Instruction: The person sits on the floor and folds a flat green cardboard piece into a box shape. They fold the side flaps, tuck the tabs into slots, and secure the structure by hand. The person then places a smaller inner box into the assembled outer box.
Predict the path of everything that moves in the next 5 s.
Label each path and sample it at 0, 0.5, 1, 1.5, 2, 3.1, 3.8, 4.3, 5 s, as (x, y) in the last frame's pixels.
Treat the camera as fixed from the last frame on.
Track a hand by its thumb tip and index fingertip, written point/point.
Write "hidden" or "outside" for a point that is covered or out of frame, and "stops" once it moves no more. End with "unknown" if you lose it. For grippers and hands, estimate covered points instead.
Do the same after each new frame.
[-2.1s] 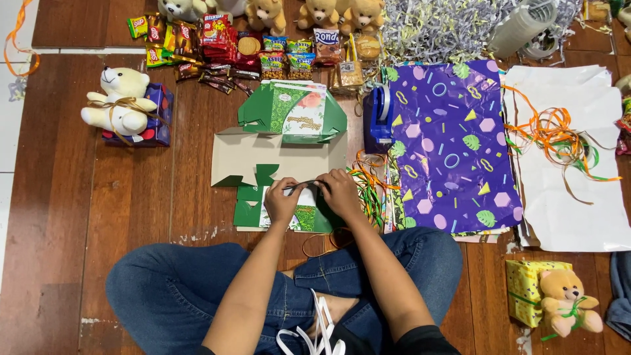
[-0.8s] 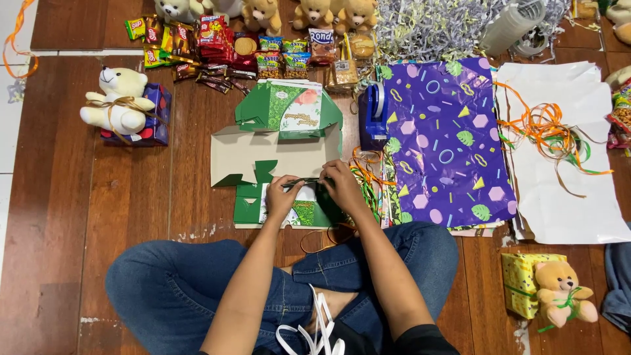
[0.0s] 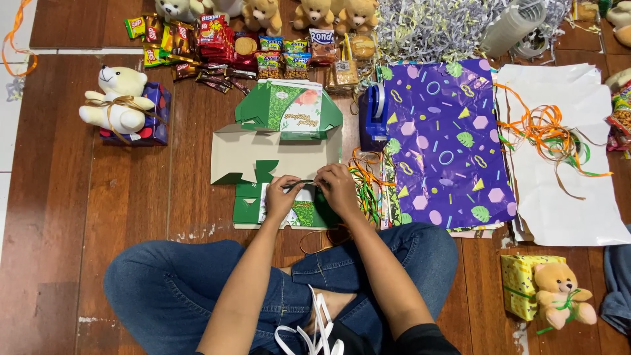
green folding cardboard box: (277, 156) (278, 156) (281, 141) (290, 148) (301, 147) (296, 140) (288, 138) (279, 135) (280, 138)
left hand: (303, 185)/(299, 180) (292, 185)/(278, 171) (293, 182)/(274, 176) (276, 186)/(261, 174) (285, 178)/(276, 164) (268, 176)/(268, 154) (306, 202)/(300, 179) (288, 206)/(297, 185) (293, 199)/(293, 198)
right hand: (316, 183)/(317, 183) (315, 186)/(316, 183) (298, 200)/(302, 198) (335, 167)/(340, 160) (336, 176)/(328, 159) (317, 196)/(309, 168) (312, 194)/(300, 174) (312, 188)/(304, 182) (307, 191)/(296, 186)

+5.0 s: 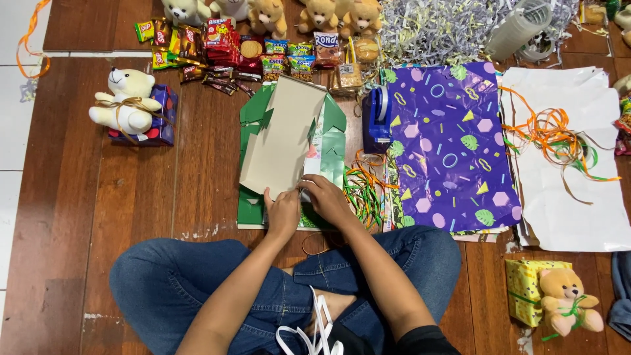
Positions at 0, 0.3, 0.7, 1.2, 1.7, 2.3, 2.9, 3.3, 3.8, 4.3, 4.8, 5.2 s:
green folding cardboard box: (284, 139) (285, 140) (304, 143) stops
left hand: (296, 200)/(297, 198) (298, 200)/(298, 202) (298, 201)/(298, 199) (292, 200)/(297, 185) (292, 199)/(295, 183) (291, 192)/(289, 190) (288, 191)/(288, 190) (292, 191)/(291, 189) (299, 191)/(297, 188) (304, 193)/(293, 186) (300, 193)/(297, 193) (301, 193)/(297, 194)
right hand: (310, 192)/(299, 187) (309, 194)/(300, 189) (316, 192)/(307, 190) (315, 194)/(305, 182) (317, 195)/(306, 185) (319, 197)/(312, 190) (319, 197)/(312, 190) (318, 196)/(313, 190) (319, 197)/(313, 191) (325, 182)/(322, 172) (334, 178)/(327, 163) (337, 181)/(322, 162)

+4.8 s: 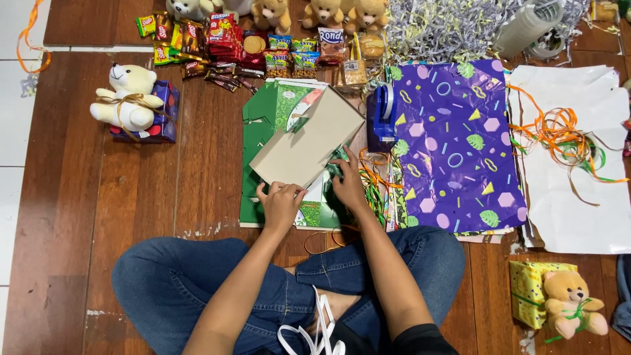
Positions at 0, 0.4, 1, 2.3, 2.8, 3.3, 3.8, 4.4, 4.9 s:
green folding cardboard box: (308, 142) (308, 142) (309, 145) (306, 150) (307, 149) (306, 150) (306, 148) (315, 150) (317, 151)
right hand: (337, 178)/(330, 162) (340, 181)/(325, 162) (337, 172)/(339, 173) (328, 177)/(334, 180) (326, 178)/(331, 184) (319, 178)/(324, 185) (323, 177)/(326, 185) (320, 179)/(325, 188) (320, 183)/(323, 192)

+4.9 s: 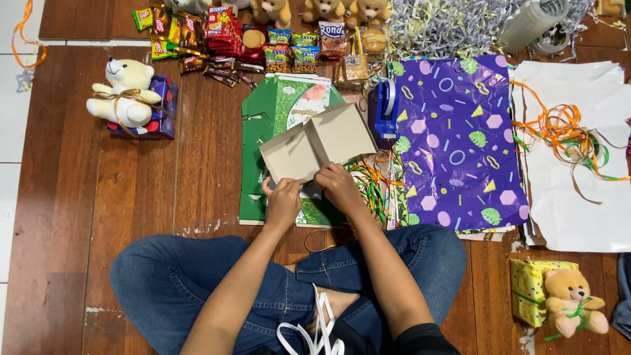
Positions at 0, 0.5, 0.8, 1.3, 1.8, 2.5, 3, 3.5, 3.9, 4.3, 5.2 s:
green folding cardboard box: (317, 146) (317, 149) (318, 147) (311, 162) (309, 166) (295, 153) stops
left hand: (295, 188)/(305, 182) (299, 190)/(306, 184) (302, 183)/(294, 172) (284, 181)/(283, 164) (305, 187)/(308, 182) (292, 178)/(293, 177) (291, 190)/(300, 186) (294, 191)/(303, 192) (304, 191)/(306, 190) stops
right hand: (321, 179)/(323, 188) (321, 180)/(321, 187) (318, 183)/(311, 185) (344, 174)/(336, 169) (341, 171)/(331, 166) (323, 192)/(320, 188) (324, 183)/(321, 178) (329, 180)/(325, 173) (325, 186)/(323, 184) (320, 192)/(321, 190) (319, 190)/(322, 190)

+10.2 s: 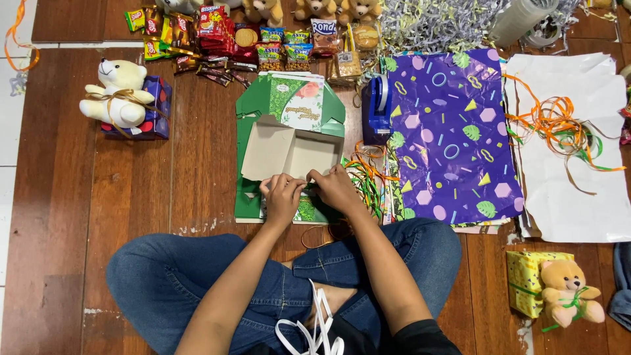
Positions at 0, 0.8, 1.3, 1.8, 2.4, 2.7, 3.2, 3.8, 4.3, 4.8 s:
left hand: (303, 185)/(302, 185) (303, 187)/(304, 190) (304, 186)/(301, 187) (304, 186)/(302, 187) (304, 187)/(302, 188) (305, 186)/(302, 188) (305, 185)/(302, 186) (301, 187)/(303, 191) (303, 191)/(305, 192) (291, 180)/(282, 180)

